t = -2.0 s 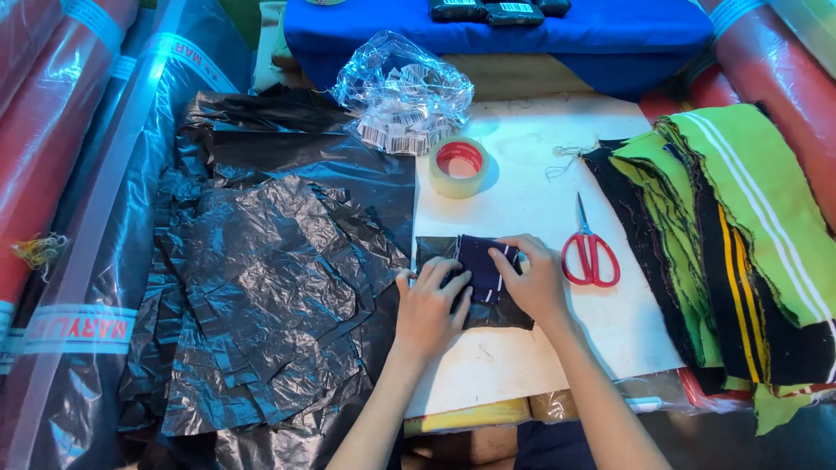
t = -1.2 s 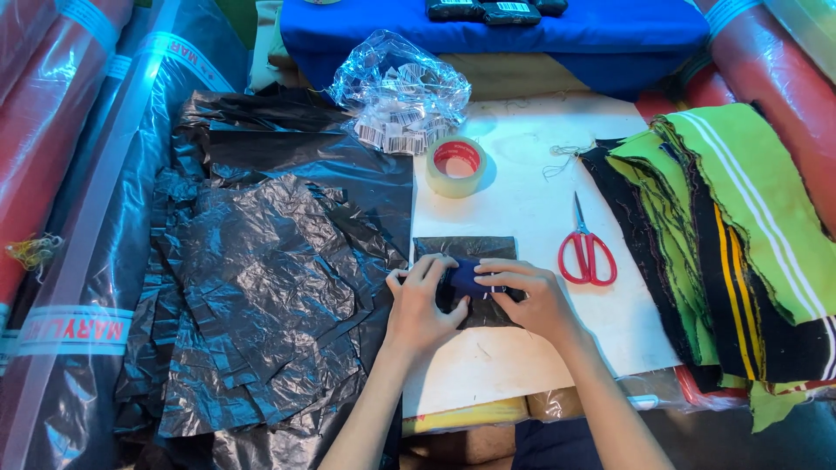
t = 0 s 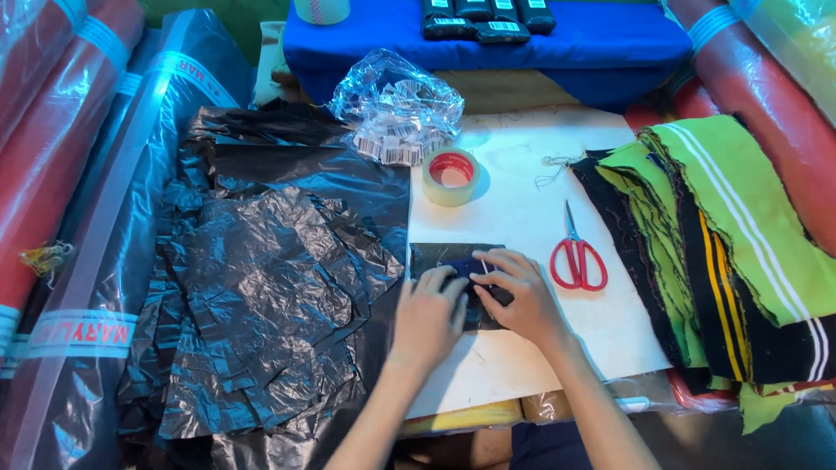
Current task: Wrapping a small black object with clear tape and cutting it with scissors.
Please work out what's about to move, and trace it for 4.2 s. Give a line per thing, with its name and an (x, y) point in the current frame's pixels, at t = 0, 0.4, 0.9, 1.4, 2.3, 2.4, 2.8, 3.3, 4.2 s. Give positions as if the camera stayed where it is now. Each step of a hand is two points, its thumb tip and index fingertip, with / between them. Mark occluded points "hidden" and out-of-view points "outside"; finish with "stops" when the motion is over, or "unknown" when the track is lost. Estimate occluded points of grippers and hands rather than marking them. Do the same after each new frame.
small black plastic sheet: (461, 286) (461, 286) (470, 285) (466, 288) (470, 288) (470, 286) (471, 275) stops
left hand: (461, 299)/(463, 283) (467, 305)/(468, 283) (474, 305)/(470, 273) (472, 307)/(468, 273) (462, 295)/(459, 284) (477, 306)/(458, 284) (453, 283)/(455, 279) (447, 272)/(427, 230) (441, 270)/(443, 247)
right hand: (473, 286)/(471, 279) (479, 285)/(478, 280) (470, 248)/(472, 235) (478, 265)/(473, 268) (481, 310)/(492, 307) (485, 295)/(495, 301) (488, 274)/(487, 274) (492, 266)/(497, 265) (499, 260)/(510, 257)

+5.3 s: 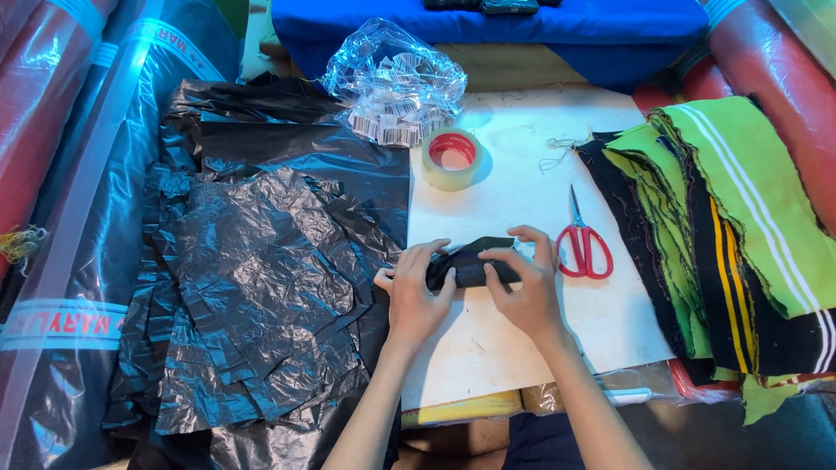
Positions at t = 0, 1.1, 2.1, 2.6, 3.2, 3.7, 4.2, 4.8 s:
clear tape roll with red core: (451, 159) (451, 159) (451, 159) (451, 159) (451, 159) (433, 167) (439, 286) (448, 300)
folded navy fabric with white stripes: hidden (475, 269) (489, 254) (478, 257) (486, 256) (479, 270) stops
small black plastic sheet: (472, 265) (474, 279) (475, 278) (469, 265) (488, 262) (475, 275) stops
left hand: (449, 268)/(449, 241) (456, 288)/(455, 262) (433, 284)/(408, 267) (475, 281)/(457, 253) (462, 262)/(463, 240) (445, 200)/(439, 186) (447, 312)/(445, 318) (455, 311)/(437, 301)
right hand: (485, 263)/(482, 258) (516, 266)/(500, 258) (478, 267)/(471, 250) (492, 262)/(477, 253) (514, 236)/(499, 233) (501, 227)/(494, 223) (465, 301)/(450, 286) (462, 315)/(447, 291)

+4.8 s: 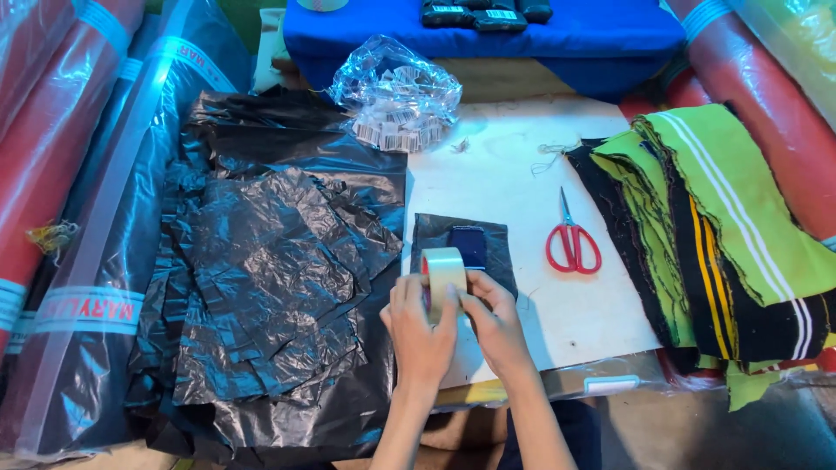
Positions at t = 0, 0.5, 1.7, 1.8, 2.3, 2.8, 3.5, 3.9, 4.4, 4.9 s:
left hand: (452, 293)/(436, 284) (448, 274)/(436, 240) (442, 305)/(435, 242) (443, 307)/(437, 243) (452, 292)/(419, 234) (446, 304)/(441, 255) (460, 313)/(450, 259) (444, 281)/(429, 237) (451, 298)/(429, 241) (446, 297)/(429, 240)
right hand: (458, 297)/(445, 275) (462, 283)/(445, 282) (457, 296)/(438, 302) (457, 295)/(435, 298) (454, 301)/(435, 302) (466, 296)/(461, 285) (455, 286)/(455, 306) (470, 296)/(468, 276) (457, 292)/(446, 282) (455, 301)/(441, 273)

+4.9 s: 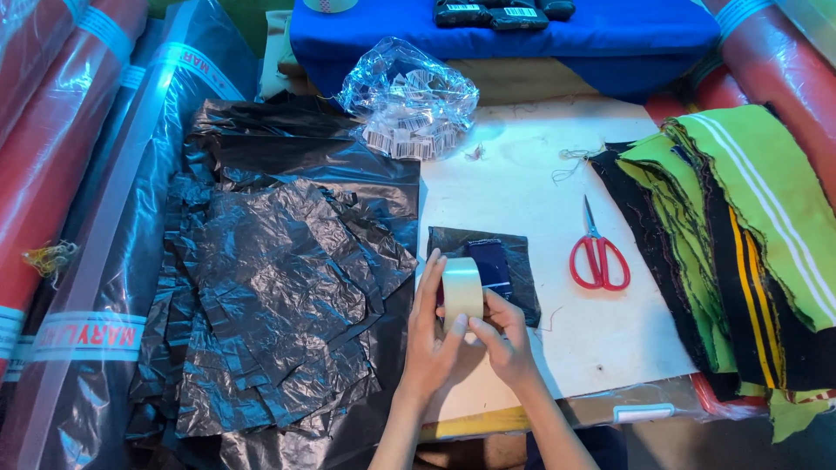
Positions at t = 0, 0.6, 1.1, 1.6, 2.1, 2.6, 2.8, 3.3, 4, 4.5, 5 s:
left hand: (464, 320)/(445, 260) (462, 315)/(454, 268) (462, 312)/(454, 280) (461, 318)/(443, 263) (456, 320)/(440, 261) (462, 326)/(447, 276) (459, 312)/(447, 274) (461, 318)/(429, 258) (466, 335)/(457, 285) (468, 315)/(434, 257) (462, 318)/(433, 259)
right hand: (473, 323)/(457, 293) (480, 319)/(456, 303) (474, 315)/(456, 307) (470, 310)/(453, 301) (472, 319)/(458, 298) (475, 312)/(457, 315) (471, 313)/(450, 301) (476, 330)/(452, 304) (478, 328)/(456, 300) (475, 331)/(449, 307) (475, 326)/(459, 301)

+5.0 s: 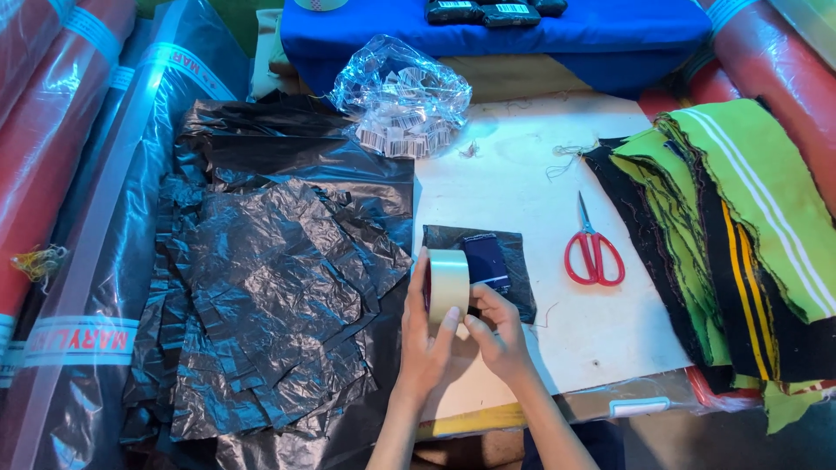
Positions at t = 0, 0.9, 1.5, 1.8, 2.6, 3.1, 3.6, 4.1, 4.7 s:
left hand: (454, 315)/(424, 256) (458, 323)/(432, 259) (462, 326)/(428, 259) (453, 308)/(425, 256) (455, 314)/(424, 256) (457, 319)/(428, 257) (452, 316)/(426, 257) (452, 315)/(425, 262) (451, 315)/(438, 278)
right hand: (467, 322)/(452, 298) (472, 313)/(460, 305) (475, 317)/(461, 301) (470, 322)/(459, 303) (469, 326)/(458, 302) (459, 324)/(458, 304) (465, 323)/(459, 305) (471, 328)/(465, 316) (468, 320)/(452, 315)

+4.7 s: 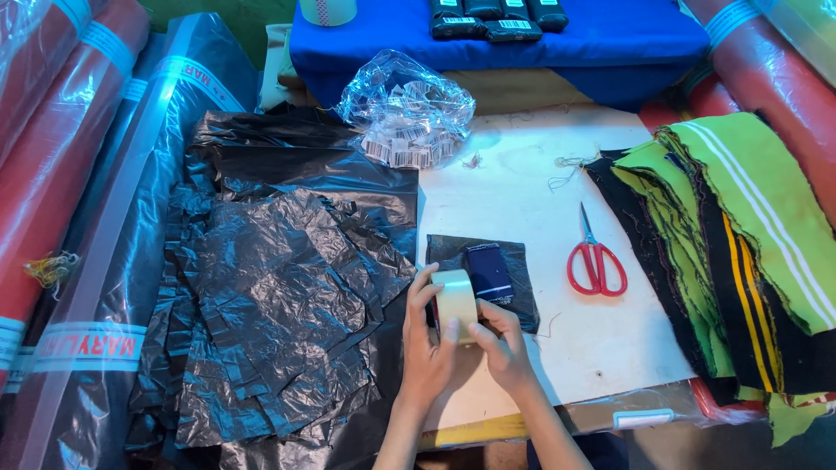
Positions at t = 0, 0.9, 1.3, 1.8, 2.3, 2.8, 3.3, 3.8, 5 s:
clear tape roll with red core: (455, 305) (455, 302) (460, 267) (463, 281) (460, 278) (462, 284) stops
left hand: (455, 322)/(443, 285) (446, 326)/(448, 281) (427, 295)/(404, 234) (463, 297)/(439, 251) (458, 295)/(431, 249) (464, 302)/(439, 249) (471, 315)/(446, 252) (478, 318)/(442, 251) (481, 314)/(437, 248)
right hand: (473, 327)/(456, 321) (467, 301)/(483, 270) (494, 272)/(477, 285) (483, 286)/(461, 287) (476, 293)/(457, 273) (482, 300)/(464, 275) (484, 299)/(455, 288) (483, 303)/(455, 298) (484, 301)/(463, 297)

